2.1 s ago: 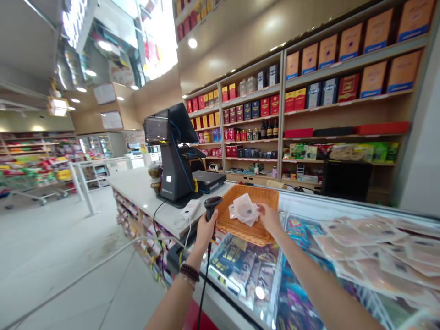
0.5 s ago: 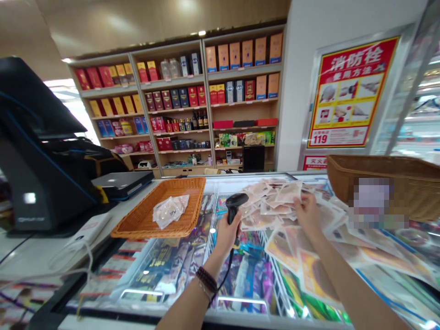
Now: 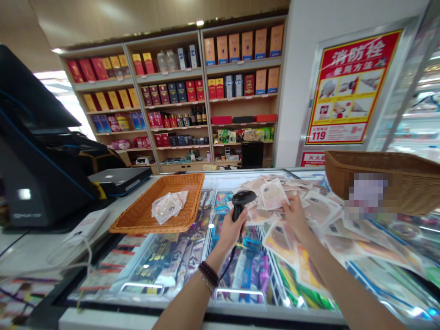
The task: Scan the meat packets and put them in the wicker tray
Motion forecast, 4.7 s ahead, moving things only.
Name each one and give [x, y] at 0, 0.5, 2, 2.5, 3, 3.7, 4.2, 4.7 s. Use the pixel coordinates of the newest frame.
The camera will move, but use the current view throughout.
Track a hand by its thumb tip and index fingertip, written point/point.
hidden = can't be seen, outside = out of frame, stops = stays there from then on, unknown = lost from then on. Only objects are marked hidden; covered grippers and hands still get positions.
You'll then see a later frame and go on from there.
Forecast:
black handheld barcode scanner: [241, 202] [241, 201] [144, 198] [120, 219] [189, 199] [235, 200] [236, 199] [241, 199]
clear flat meat packet: [273, 194] [271, 195] [186, 191] [158, 207] stops
left hand: [248, 208]/[245, 215] [247, 205]/[244, 214] [155, 199]/[153, 213] [132, 218]/[131, 234] [199, 202]/[195, 213] [244, 203]/[238, 214] [244, 203]/[239, 214] [249, 205]/[245, 211]
right hand: [280, 198]/[284, 198] [280, 201]/[285, 201] [199, 190]/[200, 189] [183, 202]/[178, 196] [248, 187]/[246, 182] [268, 200]/[277, 195] [279, 199]/[280, 199] [278, 199]/[279, 196]

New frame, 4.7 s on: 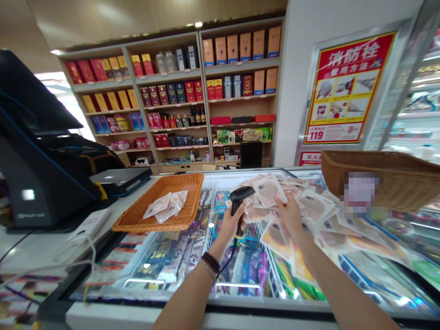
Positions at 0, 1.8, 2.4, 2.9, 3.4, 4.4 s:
black handheld barcode scanner: [239, 197] [115, 212] [178, 199] [234, 193] [236, 198] [247, 198]
clear flat meat packet: [269, 192] [161, 198] [154, 212] stops
left hand: [247, 203]/[244, 209] [127, 210]/[127, 226] [186, 201]/[183, 211] [244, 194]/[238, 203] [246, 201]/[240, 213] [254, 204]/[250, 210]
right hand: [276, 197]/[276, 194] [175, 201]/[171, 196] [240, 194]/[237, 187] [274, 197]/[289, 193] [279, 200]/[286, 193] [279, 200]/[281, 194]

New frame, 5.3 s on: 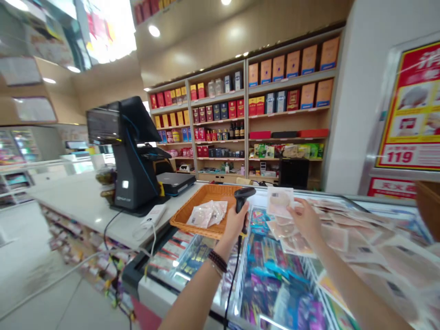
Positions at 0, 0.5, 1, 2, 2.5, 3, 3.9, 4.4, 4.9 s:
black handheld barcode scanner: [243, 197] [189, 200] [204, 204] [291, 225] [293, 226] [300, 228] [273, 210] [192, 198] [177, 211]
clear flat meat packet: [280, 201] [213, 199] [214, 211] [214, 211] [214, 211] [214, 211] [214, 211] hidden hidden
clear flat meat packet: hidden hidden hidden [323, 234] [338, 230] [341, 227] [262, 205] [232, 196] [209, 206]
left hand: [251, 201]/[245, 211] [197, 200]/[192, 212] [213, 206]/[207, 217] [305, 232]/[293, 241] [308, 235]/[296, 242] [314, 239]/[303, 243] [284, 217]/[276, 224] [200, 199]/[196, 212] [185, 212]/[182, 225]
right hand: [288, 206]/[291, 201] [218, 205]/[217, 196] [259, 208]/[254, 202] [334, 237]/[338, 236] [351, 230]/[354, 234] [353, 230]/[361, 239] unknown

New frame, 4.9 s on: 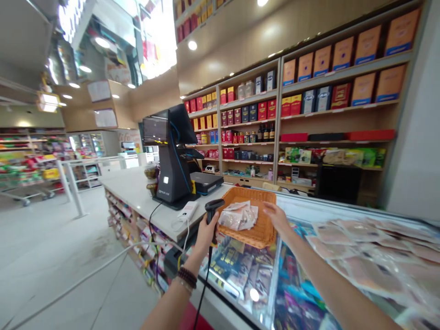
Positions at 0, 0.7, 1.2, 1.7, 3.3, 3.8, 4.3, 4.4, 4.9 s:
black handheld barcode scanner: [212, 209] [307, 217] [342, 242] [347, 245] [245, 198] [210, 204] [243, 206] [265, 209] [336, 236]
clear flat meat packet: hidden [421, 275] [423, 277] [403, 253] [294, 204] [239, 211] stops
left hand: [220, 211]/[216, 223] [326, 227]/[310, 232] [361, 253]/[344, 260] [367, 257]/[349, 264] [255, 203]/[245, 212] [217, 206]/[212, 217] [254, 212]/[244, 220] [278, 215]/[267, 223] [360, 246]/[339, 253]
right hand: [261, 208]/[262, 205] [425, 267]/outside [428, 272]/[437, 275] [404, 255]/[414, 262] [293, 205]/[299, 205] [248, 202]/[249, 193] [329, 219]/[326, 215] [374, 228]/[370, 224] outside

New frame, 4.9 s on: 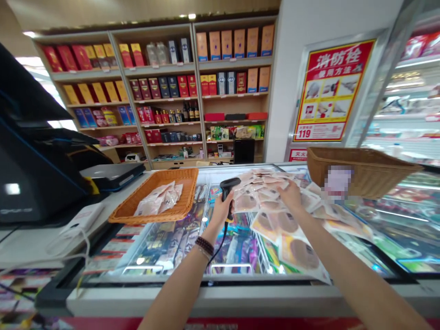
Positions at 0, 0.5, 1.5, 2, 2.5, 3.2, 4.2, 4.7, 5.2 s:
black handheld barcode scanner: [228, 188] [230, 193] [241, 194] [238, 192] [176, 178] [105, 205] [217, 183] [223, 188] [228, 189]
clear flat meat packet: [276, 184] [270, 187] [257, 195] [254, 193] [225, 173] [160, 197] stops
clear flat meat packet: hidden hidden hidden hidden hidden hidden [289, 182] [283, 175] [251, 182]
left hand: [237, 189]/[231, 198] [238, 195]/[233, 204] [246, 199]/[242, 206] [244, 196]/[239, 202] [185, 179]/[182, 190] [114, 205]/[116, 218] [227, 184]/[221, 193] [232, 190]/[226, 200] unknown

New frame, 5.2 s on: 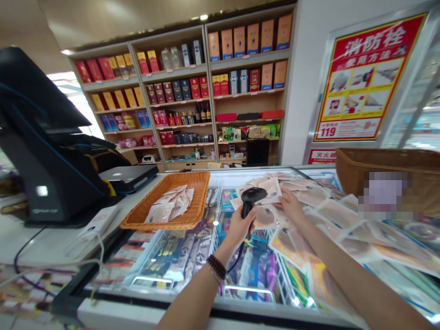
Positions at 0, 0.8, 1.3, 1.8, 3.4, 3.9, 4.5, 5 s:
black handheld barcode scanner: [243, 198] [252, 201] [187, 185] [117, 206] [241, 199] [242, 198] [244, 199] [234, 195]
clear flat meat packet: [269, 190] [269, 188] [240, 178] hidden [174, 195] stops
clear flat meat packet: hidden hidden hidden hidden [331, 211] [298, 201] [268, 193] [241, 187]
right hand: [275, 196]/[278, 190] [277, 196]/[277, 189] [246, 182]/[248, 176] unknown

